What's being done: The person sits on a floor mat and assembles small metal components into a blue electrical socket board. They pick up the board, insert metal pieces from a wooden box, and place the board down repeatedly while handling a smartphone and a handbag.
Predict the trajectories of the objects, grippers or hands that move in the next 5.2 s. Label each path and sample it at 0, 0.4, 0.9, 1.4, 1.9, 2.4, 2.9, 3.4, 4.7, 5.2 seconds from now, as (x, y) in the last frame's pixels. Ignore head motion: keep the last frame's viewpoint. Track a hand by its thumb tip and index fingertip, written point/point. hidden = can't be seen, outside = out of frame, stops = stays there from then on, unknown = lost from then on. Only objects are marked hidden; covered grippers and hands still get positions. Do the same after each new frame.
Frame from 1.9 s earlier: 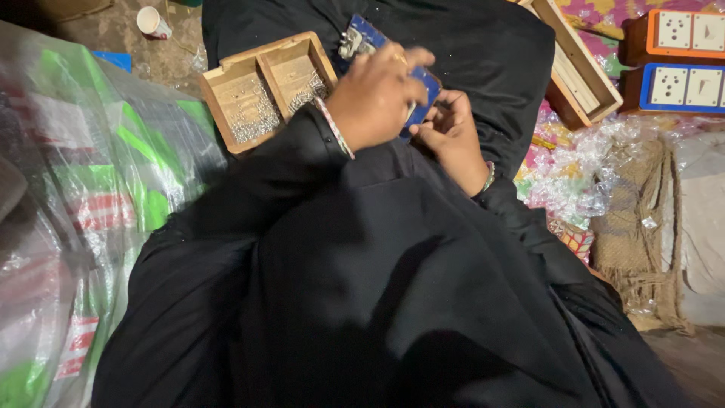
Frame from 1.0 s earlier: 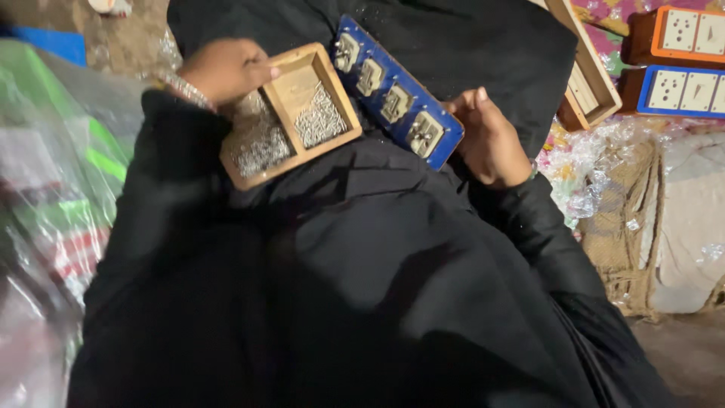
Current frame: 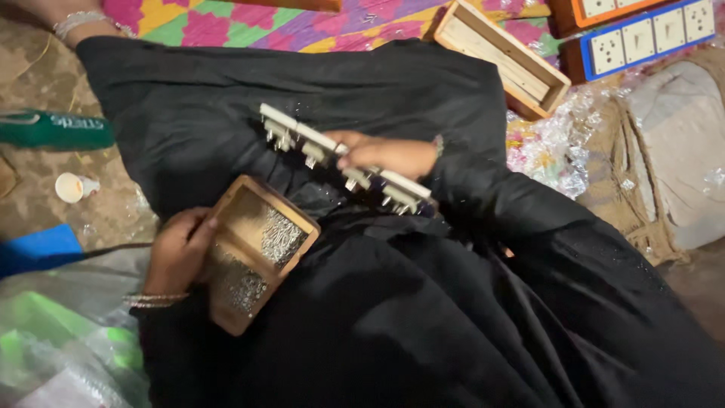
wooden two-compartment screw box: (256, 254) (253, 246) (251, 237) (248, 237) (251, 232) (251, 232) (247, 236) (249, 235) stops
blue socket panel: (346, 159) (555, 39) (534, 50) (553, 35) (572, 39) (585, 36) (596, 30) (601, 38) (597, 46) (602, 42)
left hand: (212, 220)/(213, 213) (206, 214)/(208, 209) (200, 208)/(201, 201) (198, 208)/(198, 202) (200, 204)/(201, 199) (199, 202)/(201, 196) (197, 208)/(199, 202) stops
right hand: (335, 168)/(307, 142) (528, 37)/outside (523, 97)/(547, 30) (543, 57)/(566, 1) (570, 33)/outside (631, 18)/(563, 6) (658, 17)/(557, 10) (670, 9)/(554, 7) (655, 25)/(547, 17) (650, 22)/(573, 12)

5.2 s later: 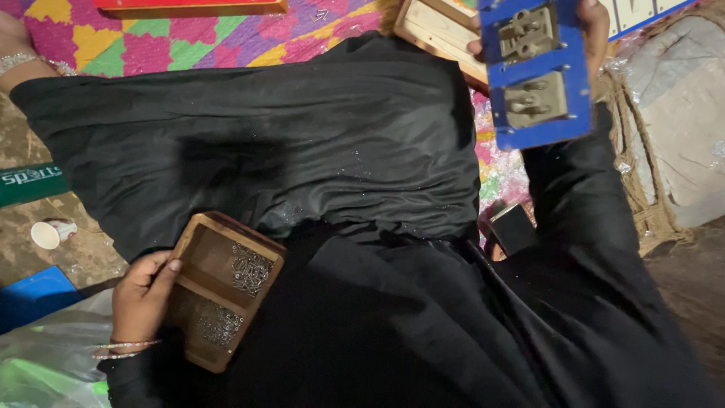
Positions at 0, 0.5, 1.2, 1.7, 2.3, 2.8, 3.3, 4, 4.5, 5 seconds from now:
blue socket panel: (535, 45) (498, 32) (443, 51) stops
red socket panel: (190, 2) hidden hidden (210, 9) (205, 3) outside (200, 8) outside (213, 4) (231, 11)
wooden base of red socket board: (195, 11) (195, 11) (195, 11) (195, 11) (195, 11) (195, 11) (195, 11) (195, 11) (198, 27) (210, 33)
right hand: (585, 12)/(509, 6) (494, 81)/(519, 8) (460, 96)/(459, 39) (292, 39)/outside (261, 31)/outside (235, 5)/outside outside/(258, 6) (273, 18)/outside (267, 27)/outside (274, 23)/outside

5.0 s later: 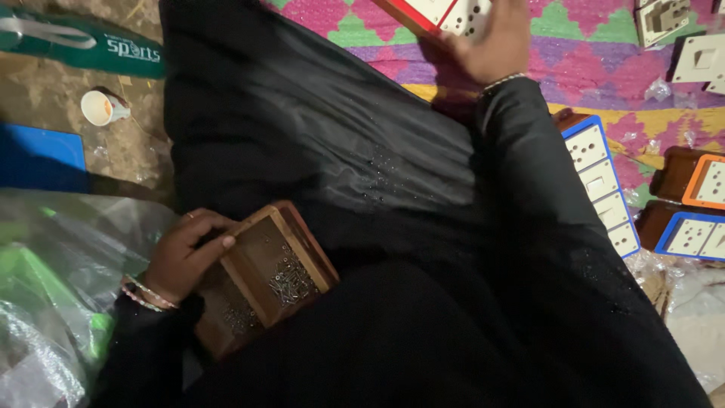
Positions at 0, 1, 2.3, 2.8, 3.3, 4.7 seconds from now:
wooden two-compartment screw box: (263, 279) (260, 271) (263, 266) (255, 257) (228, 239) (219, 221)
blue socket panel: (602, 187) hidden hidden outside outside outside
red socket panel: (444, 16) hidden hidden hidden outside outside
blue socket board with wooden base: (689, 233) (689, 233) (689, 233) (689, 233) (689, 233) (672, 255)
left hand: (231, 238)/(236, 225) (224, 233)/(230, 221) (226, 228)/(229, 213) (219, 222)/(224, 211) (199, 200)/(203, 192) (192, 179)/(197, 174)
right hand: (455, 34)/outside (537, 80)/(561, 45) unknown

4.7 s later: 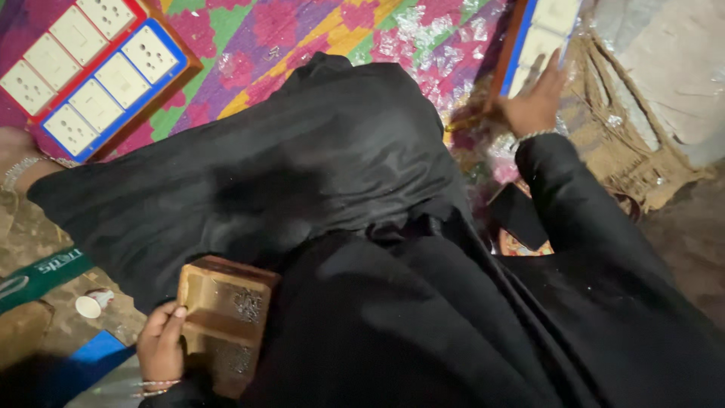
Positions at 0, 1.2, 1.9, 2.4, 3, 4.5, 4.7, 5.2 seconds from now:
wooden two-compartment screw box: (224, 325) (222, 319) (224, 311) (216, 312) (212, 300) outside stops
blue socket board with wooden base: (539, 40) (487, 127) (470, 122) (476, 131) stops
black smartphone: (519, 215) (519, 215) (519, 215) (519, 215) (499, 164) (338, 340) (324, 366) (312, 386)
patterned handbag with tan handles: (521, 238) (521, 238) (521, 238) (521, 238) (521, 238) (541, 198) (536, 199) (617, 196)
left hand: (180, 312)/(184, 306) (181, 307)/(185, 303) (185, 302)/(190, 302) (181, 305)/(184, 305) (177, 290)/(177, 292) (340, 284)/(334, 272) (336, 285)/(331, 272) (338, 276)/(334, 262)
right hand: (495, 98)/(565, 50) (495, 103)/(470, 91) (495, 102)/(470, 92) (502, 120)/(516, 93) (490, 177)/(498, 128) (565, 171)/(578, 163) (593, 165)/(602, 155) (624, 154)/(622, 128)

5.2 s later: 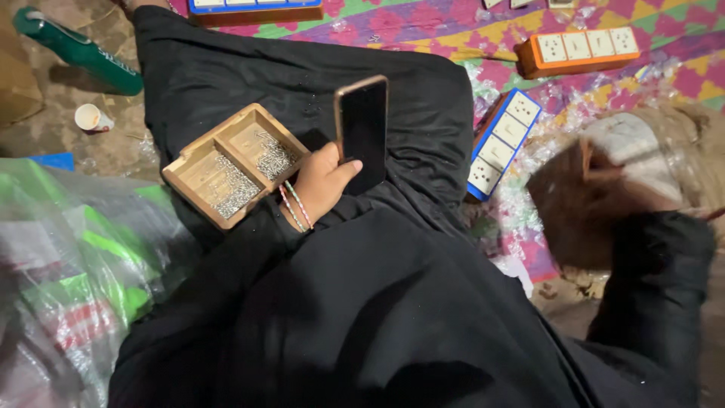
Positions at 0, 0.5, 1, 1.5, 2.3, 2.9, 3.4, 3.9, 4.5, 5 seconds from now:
black smartphone: (362, 134) (269, 78) (426, 98) (373, 53) (437, 94) (433, 154) hidden hidden hidden hidden
patterned handbag with tan handles: (589, 210) (439, 123) (481, 122) (441, 148) (454, 146) (430, 159) (420, 148) (409, 159) (401, 161) (407, 161)
left hand: (356, 163)/(357, 154) (279, 122)/(275, 90) (395, 153)/(388, 154) (355, 104)/(365, 95) (400, 132)/(402, 130) (383, 146)/(397, 142) (348, 128)/(349, 124) (338, 154)/(336, 138) (355, 132)/(345, 126) (345, 120)/(341, 119)
right hand: (602, 188)/(606, 174) (469, 126)/(474, 124) (449, 164)/(446, 161) (438, 181)/(427, 177) (477, 181)/(512, 151) (452, 197)/(472, 188) (464, 186)/(491, 157) (456, 189)/(464, 144) (443, 196)/(445, 162) (441, 199)/(448, 160)

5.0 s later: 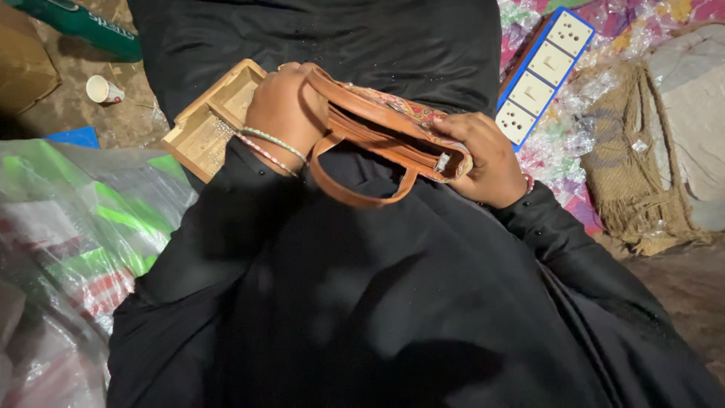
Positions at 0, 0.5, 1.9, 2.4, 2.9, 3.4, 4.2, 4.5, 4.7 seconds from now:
blue socket board with wooden base: (542, 79) (542, 79) (542, 79) (542, 79) (559, 38) (546, 40) (529, 65) (526, 71) (522, 66)
patterned handbag with tan handles: (387, 129) (378, 126) (617, 106) (635, 189) (642, 187) stops
left hand: (316, 84)/(312, 84) (329, 93)/(321, 89) (335, 134)/(338, 112) (334, 160)/(332, 142) (339, 160)/(340, 149) (333, 161)/(335, 149) (328, 163)/(329, 154) stops
right hand: (433, 167)/(437, 122) (445, 156)/(435, 118) (677, 83)/(689, 77) (698, 217)/(696, 220) (519, 75)/(581, 38) (502, 74)/(561, 51) (512, 89)/(585, 62) (525, 90)/(593, 66) (512, 90)/(582, 62)

